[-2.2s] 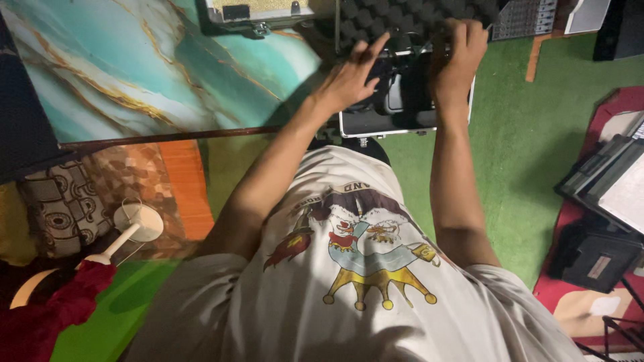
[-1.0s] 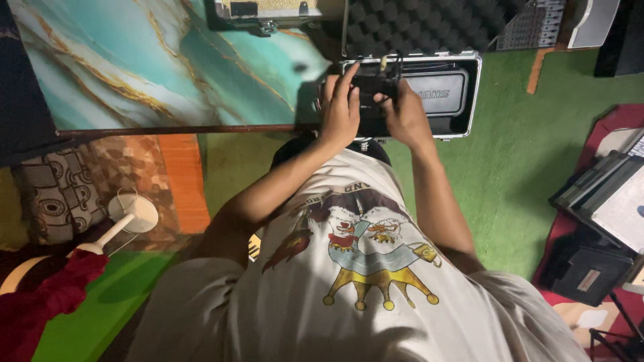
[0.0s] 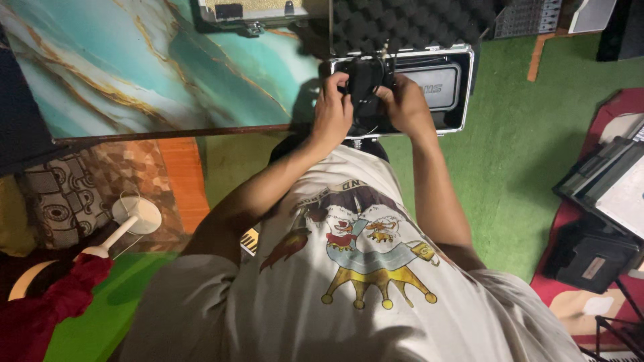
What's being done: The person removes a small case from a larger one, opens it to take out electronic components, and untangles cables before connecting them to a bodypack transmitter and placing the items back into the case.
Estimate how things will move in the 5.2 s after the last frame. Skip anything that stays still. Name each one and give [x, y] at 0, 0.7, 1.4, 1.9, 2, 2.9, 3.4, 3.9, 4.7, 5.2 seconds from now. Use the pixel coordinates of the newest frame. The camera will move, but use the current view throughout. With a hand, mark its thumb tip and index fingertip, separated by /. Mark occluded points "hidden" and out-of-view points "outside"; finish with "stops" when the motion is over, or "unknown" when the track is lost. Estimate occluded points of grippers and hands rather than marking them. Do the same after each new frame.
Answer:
black bodypack transmitter with microphone cable: [365, 82] [367, 79] [384, 88] [432, 85] [428, 85] [392, 91] [383, 90] [382, 101] [385, 102] [373, 109]
left hand: [348, 97]/[343, 75] [357, 99]/[349, 59] [378, 113]/[372, 61] [401, 120]/[427, 67] [397, 116]/[425, 63] [375, 115]/[392, 94] [369, 93]/[363, 52] [384, 121]/[371, 73] [385, 140]/[403, 111] [368, 145]/[390, 123]
right hand: [377, 88]/[379, 85] [379, 85]/[382, 82] [387, 99]/[390, 96] [419, 100]/[406, 107] [411, 100]/[397, 106] [414, 132]/[448, 88] [428, 88]/[457, 56] [431, 101]/[436, 73] [439, 105]/[459, 90] [444, 112]/[459, 97]

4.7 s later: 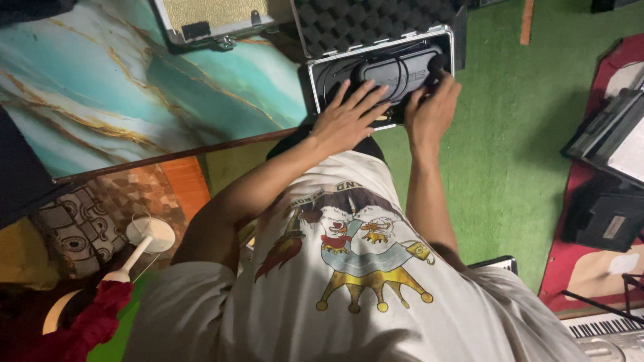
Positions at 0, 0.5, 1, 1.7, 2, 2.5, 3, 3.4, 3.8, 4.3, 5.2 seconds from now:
small black AKG case with aluminium trim: [380, 78] [380, 78] [383, 82] [376, 81] [364, 87] [360, 90] [360, 90] [360, 90] [359, 85] [369, 79] [376, 117]
black bodypack transmitter with microphone cable: [363, 99] [352, 108] [343, 112] [314, 121] [314, 121] [314, 121] [330, 121] [332, 115] [328, 116] hidden hidden
left hand: [373, 133]/[387, 102] [358, 140]/[376, 115] [359, 132]/[375, 114] [321, 123]/[301, 84] [292, 126]/[289, 88] [298, 120]/[283, 101] [361, 124]/[366, 113] [338, 98]/[333, 78] [291, 38]/[251, 9] [301, 125]/[288, 104] [331, 140]/[311, 121]
right hand: [424, 89]/[442, 71] [429, 97]/[442, 79] [432, 97]/[443, 74] [444, 82]/[453, 64] [426, 79]/[437, 62] [339, 116]/[339, 103] [377, 123]/[379, 110] [415, 97]/[422, 81] [439, 23]/outside [449, 102]/[468, 79] [415, 119]/[421, 90]

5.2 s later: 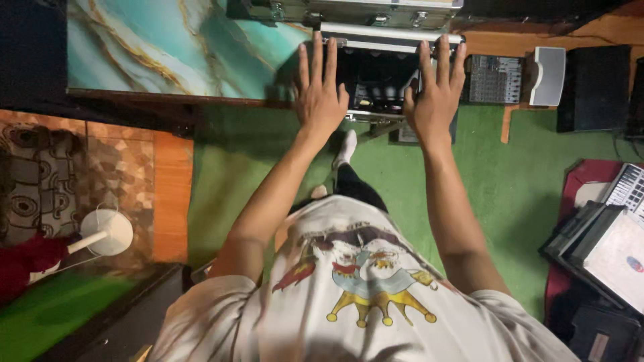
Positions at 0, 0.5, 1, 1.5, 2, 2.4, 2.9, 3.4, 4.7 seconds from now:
small black AKG case with aluminium trim: [384, 68] [380, 84] [375, 83] [373, 80] [372, 75] [373, 76] [373, 77] [373, 76] [372, 82]
left hand: [341, 87]/[333, 41] [345, 132]/[335, 96] [339, 148]/[331, 113] [324, 143]/[332, 111] [328, 141]/[331, 111] [329, 143]/[331, 111] [328, 145]/[331, 111] [331, 146]/[332, 111] [334, 143]/[315, 126]
right hand: [415, 87]/[424, 44] [397, 131]/[410, 97] [399, 160]/[404, 123] [401, 157]/[407, 117] [405, 116]/[402, 113] [410, 110]/[395, 114] [408, 114]/[407, 112] [401, 114]/[407, 109] [419, 113]/[418, 99]

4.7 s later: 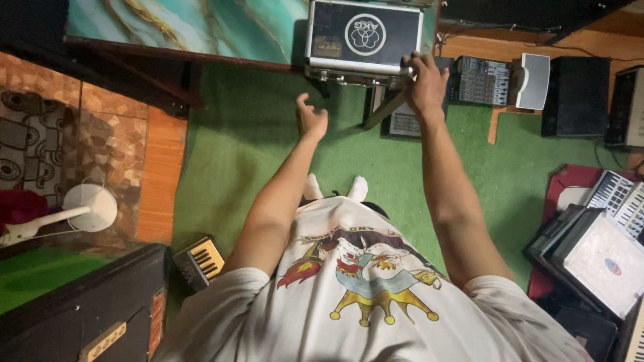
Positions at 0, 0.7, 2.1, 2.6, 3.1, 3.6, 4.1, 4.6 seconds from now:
left hand: [324, 109]/[307, 90] [323, 81]/[313, 74] [320, 99]/[311, 93] [328, 83]/[301, 67] [325, 88]/[300, 68] [322, 91]/[297, 69] [320, 85]/[300, 70] [321, 52]/[304, 28]
right hand: [406, 75]/[406, 60] [405, 82]/[406, 59] [403, 86]/[410, 58] [394, 93]/[416, 71] [392, 96]/[417, 78] [396, 88]/[420, 58] [395, 85]/[415, 65] [406, 59]/[422, 34]

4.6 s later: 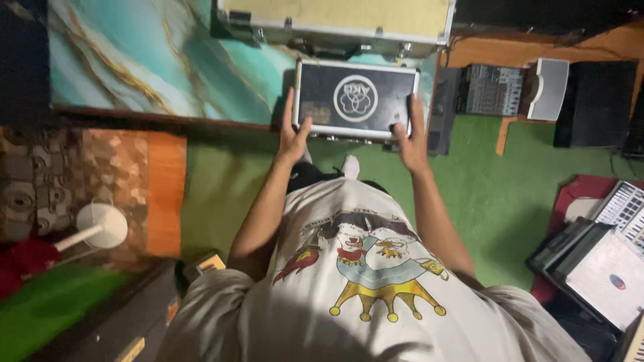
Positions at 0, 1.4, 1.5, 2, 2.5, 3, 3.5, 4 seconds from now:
small black AKG case with aluminium trim: [356, 101] [343, 96] [341, 98] [326, 70] [316, 11] outside outside outside
left hand: [308, 118]/[289, 91] [312, 133]/[302, 105] [311, 134]/[301, 109] [292, 114]/[277, 86] [281, 66]/[263, 33] [267, 29]/outside [292, 37]/[298, 3] [280, 23]/outside
right hand: [398, 123]/[415, 96] [364, 135]/[377, 108] [363, 136]/[375, 109] [354, 116]/[367, 84] [347, 65]/[358, 29] [333, 27]/outside [318, 25]/outside [316, 21]/outside

